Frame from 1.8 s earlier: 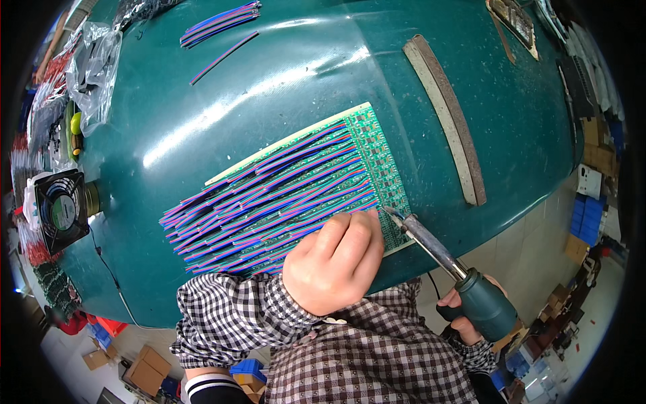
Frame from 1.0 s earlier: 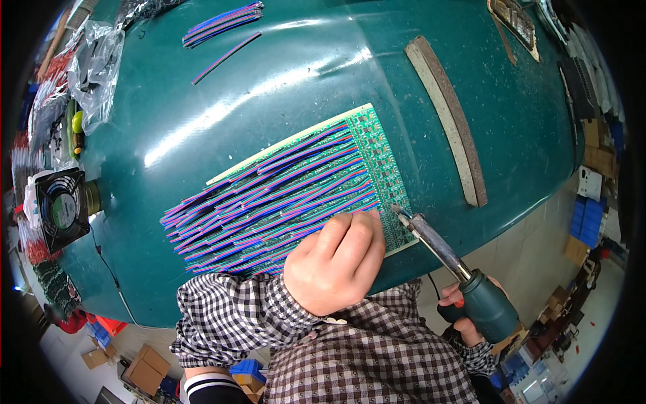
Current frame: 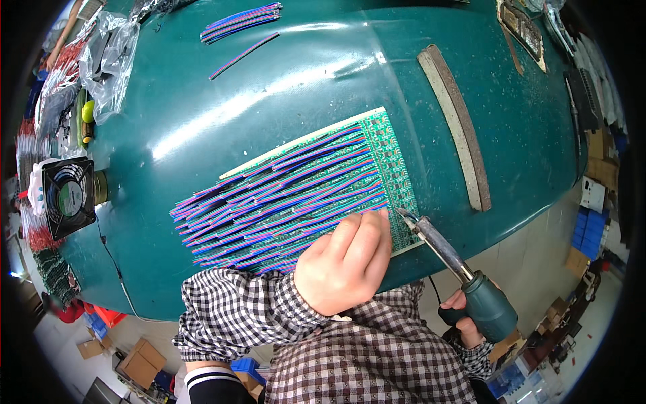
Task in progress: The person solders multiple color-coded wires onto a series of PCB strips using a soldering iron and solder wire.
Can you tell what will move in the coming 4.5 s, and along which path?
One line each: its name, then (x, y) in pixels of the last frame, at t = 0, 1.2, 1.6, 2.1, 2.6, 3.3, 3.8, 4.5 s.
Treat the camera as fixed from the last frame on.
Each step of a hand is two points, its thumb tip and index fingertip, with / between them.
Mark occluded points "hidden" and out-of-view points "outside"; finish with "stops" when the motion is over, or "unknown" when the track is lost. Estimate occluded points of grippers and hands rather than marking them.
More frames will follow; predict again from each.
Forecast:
right hand: (437, 326)/(458, 298) (436, 329)/(463, 293) (450, 325)/(447, 304) (453, 323)/(450, 301) (448, 325)/(450, 303) (446, 328)/(447, 302) stops

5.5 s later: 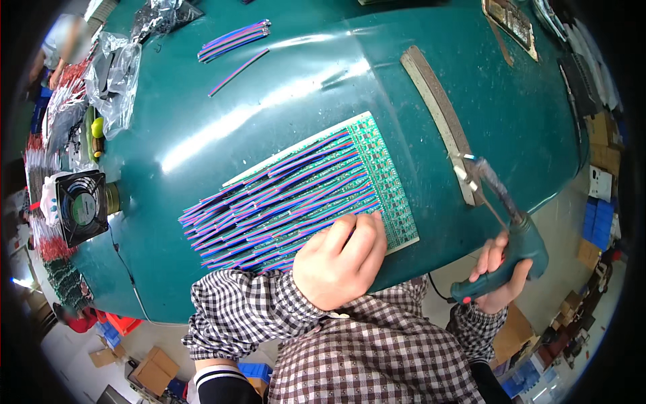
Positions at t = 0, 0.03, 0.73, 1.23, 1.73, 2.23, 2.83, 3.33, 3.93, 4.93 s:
green soldering gun: (522, 234) (526, 225) (546, 180) (545, 183) (533, 239) (495, 287) (472, 295) (468, 294) (477, 296) (475, 297)
multicolor ribbon wire: (237, 71) (237, 71) (251, 78) (270, 214) hidden hidden hidden hidden hidden hidden
left hand: (363, 245)/(375, 215) (361, 246)/(376, 214) (267, 78)/(260, 73) (301, 203)/(310, 186) (366, 248)/(384, 217) (365, 248)/(381, 220) (365, 247)/(380, 221) stops
right hand: (530, 265)/(494, 239) (535, 254)/(497, 230) (555, 197)/(530, 182) (557, 203)/(525, 184) (537, 271)/(515, 234) (484, 325)/(468, 289) (431, 334)/(453, 291) (428, 333)/(451, 290) (437, 333)/(455, 293) (442, 334)/(453, 296)

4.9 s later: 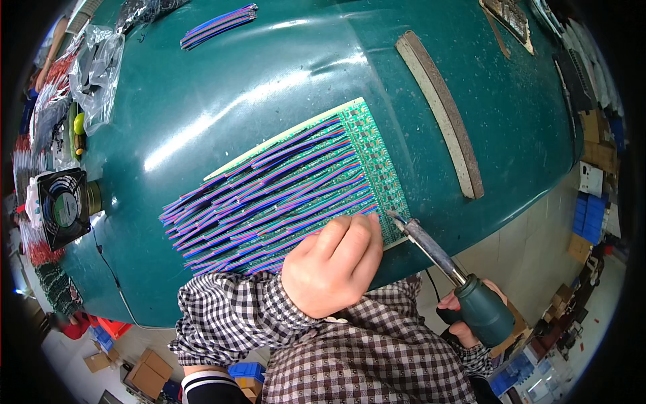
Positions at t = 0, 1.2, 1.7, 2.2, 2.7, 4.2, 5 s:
green soldering gun: (473, 292) (476, 291) (472, 291) (469, 290) (475, 292) (474, 290) (532, 168)
left hand: (359, 247)/(371, 219) (359, 242)/(375, 217) (360, 243)/(371, 221) (357, 244)/(374, 217) (359, 242)/(372, 218) (365, 238)/(370, 225) (210, 61)/(210, 47)
right hand: (440, 332)/(450, 292) (441, 331)/(448, 296) (440, 331)/(445, 296) (436, 330)/(450, 287) (440, 334)/(448, 293) (441, 329)/(443, 302) (540, 185)/(511, 169)

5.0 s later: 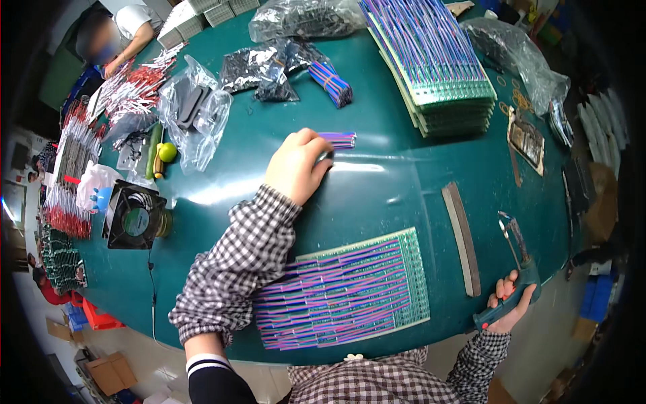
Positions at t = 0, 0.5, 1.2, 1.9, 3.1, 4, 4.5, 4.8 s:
green soldering gun: (529, 272) (531, 274) (532, 295) (507, 340) (462, 363) (468, 362) stops
multicolor ribbon wire: hidden (343, 167) (358, 280) hidden hidden hidden hidden hidden
left hand: (324, 160)/(327, 150) (344, 165)/(340, 160) (383, 275)/(390, 262) (394, 321)/(411, 301) stops
right hand: (534, 284)/(513, 273) (536, 286)/(515, 275) (537, 311)/(513, 296) (506, 364)/(492, 338) (426, 390)/(447, 361) (444, 386)/(447, 367) (441, 387)/(444, 370) (439, 390)/(444, 371)

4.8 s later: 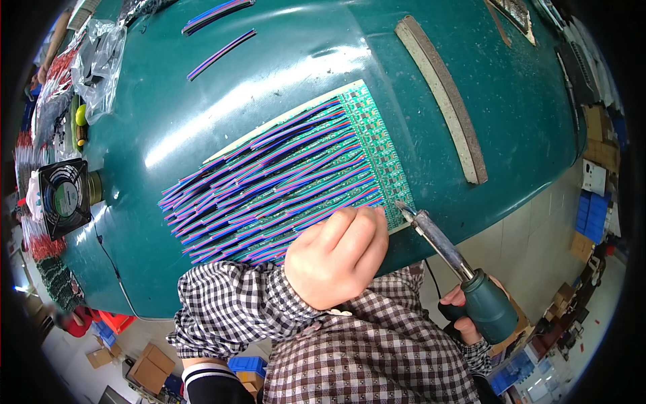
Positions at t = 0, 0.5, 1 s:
right hand: (445, 329)/(447, 296) (440, 330)/(456, 281) (438, 331)/(452, 285)

